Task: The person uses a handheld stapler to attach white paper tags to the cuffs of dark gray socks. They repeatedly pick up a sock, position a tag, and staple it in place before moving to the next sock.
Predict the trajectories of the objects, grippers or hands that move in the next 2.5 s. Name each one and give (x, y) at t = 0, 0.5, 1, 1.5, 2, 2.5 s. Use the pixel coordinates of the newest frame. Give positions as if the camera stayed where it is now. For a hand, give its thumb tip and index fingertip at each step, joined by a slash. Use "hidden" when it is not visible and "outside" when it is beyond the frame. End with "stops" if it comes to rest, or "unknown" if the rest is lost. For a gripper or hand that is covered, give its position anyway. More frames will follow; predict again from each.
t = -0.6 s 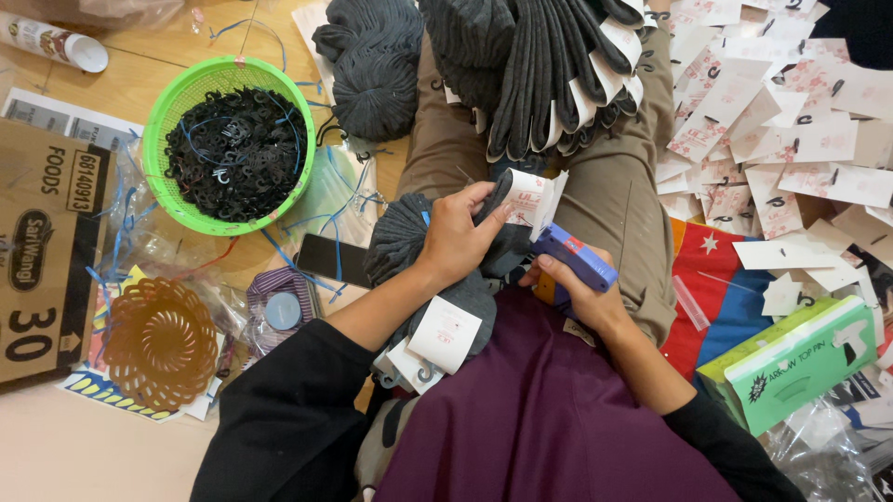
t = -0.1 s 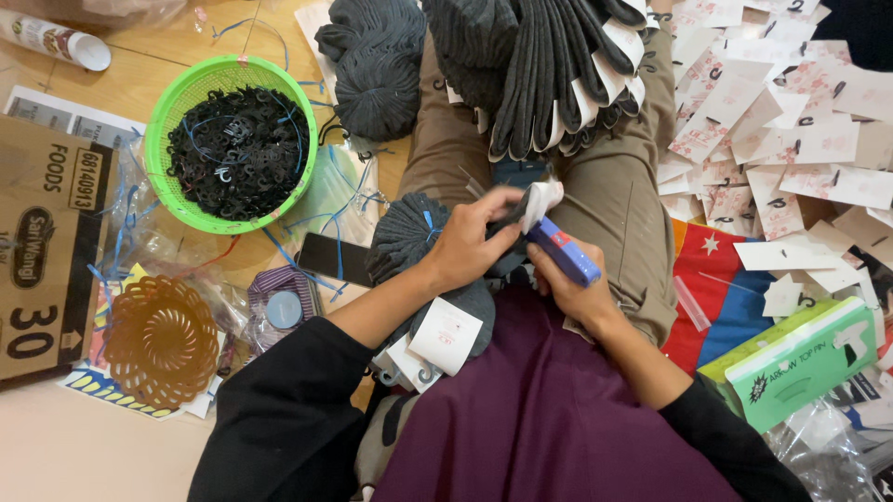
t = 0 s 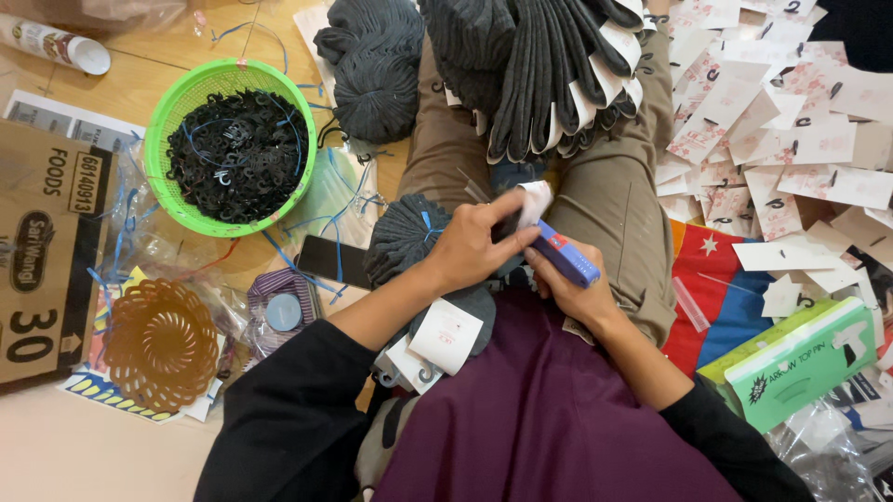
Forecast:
blue tagging gun: (565, 255) (573, 253) (739, 171) (749, 191) (728, 234) (629, 218)
dark gray sock with white tag: (519, 216) (526, 210) (439, 324) stops
dark gray sock: hidden hidden (517, 229) (517, 245) (554, 231) (526, 236)
white floral paper tag: hidden hidden hidden hidden (629, 256) (561, 235)
left hand: (532, 231)/(533, 205) (528, 229)/(541, 164) (500, 257)/(497, 223) (497, 270)/(511, 228) (555, 229)/(570, 213) (543, 232)/(551, 184)
right hand: (525, 253)/(537, 279) (549, 245)/(539, 272) (714, 178)/(723, 186) (725, 191)/(749, 189) (653, 217)/(675, 205) (559, 244)/(581, 211)

